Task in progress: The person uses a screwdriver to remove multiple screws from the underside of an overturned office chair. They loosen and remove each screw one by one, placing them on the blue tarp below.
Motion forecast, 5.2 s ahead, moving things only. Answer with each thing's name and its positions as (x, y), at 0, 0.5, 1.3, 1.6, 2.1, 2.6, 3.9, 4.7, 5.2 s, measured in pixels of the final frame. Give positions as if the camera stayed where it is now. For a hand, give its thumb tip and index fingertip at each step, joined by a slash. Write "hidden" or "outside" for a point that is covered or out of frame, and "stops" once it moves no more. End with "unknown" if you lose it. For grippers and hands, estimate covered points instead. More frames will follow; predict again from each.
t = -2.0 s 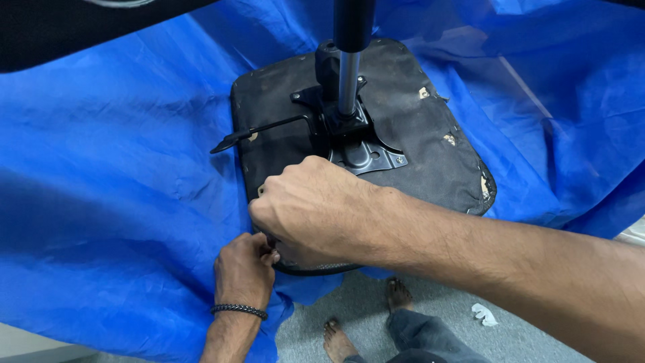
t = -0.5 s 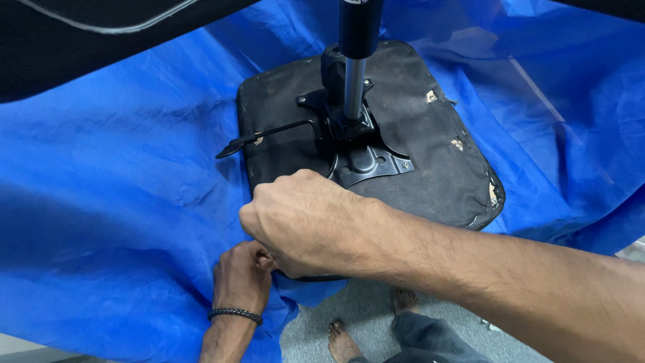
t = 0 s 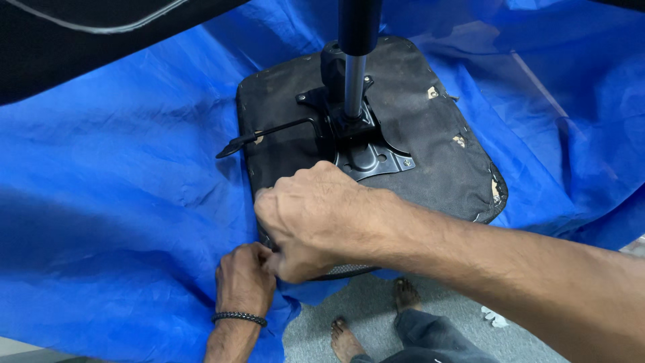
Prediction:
left hand: (272, 256)/(269, 255) (283, 260)/(269, 262) (281, 256)/(273, 258) (269, 269)/(270, 247) (273, 259)/(267, 262) (273, 261)/(270, 260) (273, 253)/(279, 246) (272, 255)/(279, 254) (277, 262)/(271, 261)
right hand: (285, 255)/(301, 225) (273, 253)/(320, 242) (289, 256)/(302, 237) (283, 256)/(292, 221) (280, 254)/(289, 250) (290, 254)/(287, 229) (283, 242)/(292, 230) (288, 246)/(303, 234) (309, 239)/(337, 229)

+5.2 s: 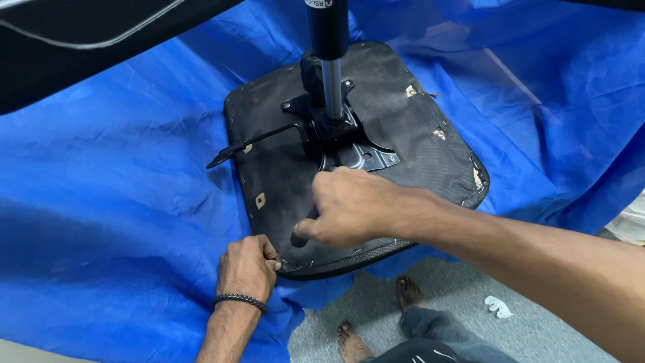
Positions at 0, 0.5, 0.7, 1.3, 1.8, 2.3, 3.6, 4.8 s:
black-handled screwdriver: (301, 233) (388, 203) (413, 200) (444, 192) (506, 168) (504, 135) (444, 142) (452, 126)
small metal screw: (433, 96) (433, 96) (433, 96) (433, 96) (433, 96) (433, 96) hidden (431, 117)
left hand: (276, 261)/(270, 261) (271, 263)/(265, 256) (290, 252)/(275, 247) (357, 246)/(344, 237) (460, 231)/(438, 204) (484, 195)/(461, 165) (404, 145)/(398, 127) (428, 121)/(418, 125)
right hand: (301, 233)/(328, 223) (411, 197)/(413, 212) (440, 198)/(440, 211) (474, 202)/(465, 205) (537, 173)/(527, 178) (513, 151)/(499, 162) (449, 149)/(446, 155) (458, 134)/(452, 143)

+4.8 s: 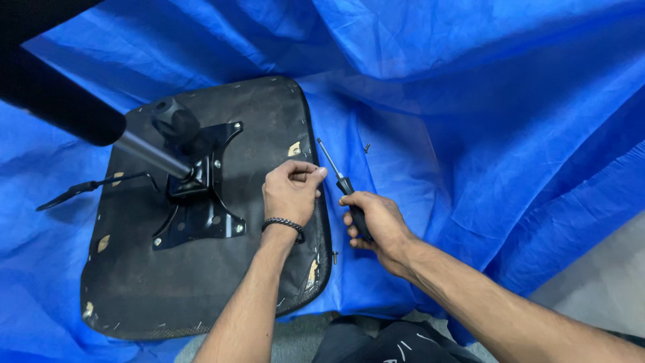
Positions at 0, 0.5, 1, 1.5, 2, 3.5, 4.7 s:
black-handled screwdriver: (345, 187) (307, 226) (240, 279) (155, 329) (84, 267) (58, 167) (81, 152)
small metal screw: (321, 169) (278, 215) (217, 258) (140, 299) (108, 234) (150, 170) (150, 172)
left hand: (323, 171)/(315, 172) (276, 213)/(277, 209) (219, 261)/(222, 252) (145, 303)/(142, 290) (113, 236)/(111, 225) (141, 174)/(147, 163) (143, 176)/(149, 168)
right hand: (347, 199)/(340, 207) (315, 243)/(315, 250) (250, 307)/(260, 298) (160, 361)/(193, 324) (88, 288)/(108, 247) (42, 165)/(68, 150) (70, 160)/(88, 143)

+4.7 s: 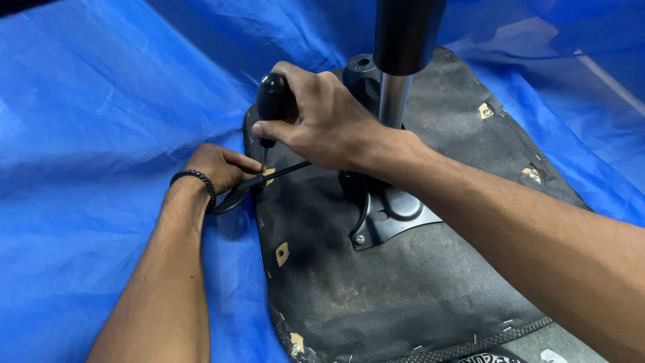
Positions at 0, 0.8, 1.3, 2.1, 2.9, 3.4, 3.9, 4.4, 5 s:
black-handled screwdriver: (269, 121) (256, 123) (239, 114) (232, 118) (229, 121) (226, 131) (230, 124) (227, 128) (225, 130)
left hand: (256, 178)/(258, 168) (257, 177)/(259, 168) (264, 160)/(257, 146) (261, 143)/(254, 136) (252, 146)/(240, 127) (255, 150)/(239, 137) (254, 149)/(236, 134) (249, 152)/(245, 138) (246, 155)/(230, 125)
right hand: (258, 131)/(277, 108) (245, 132)/(259, 108) (208, 128)/(229, 96) (205, 128)/(211, 86) (204, 136)/(213, 99) (197, 149)/(207, 109) (213, 131)/(187, 85) (220, 124)/(190, 84) (225, 142)/(191, 97)

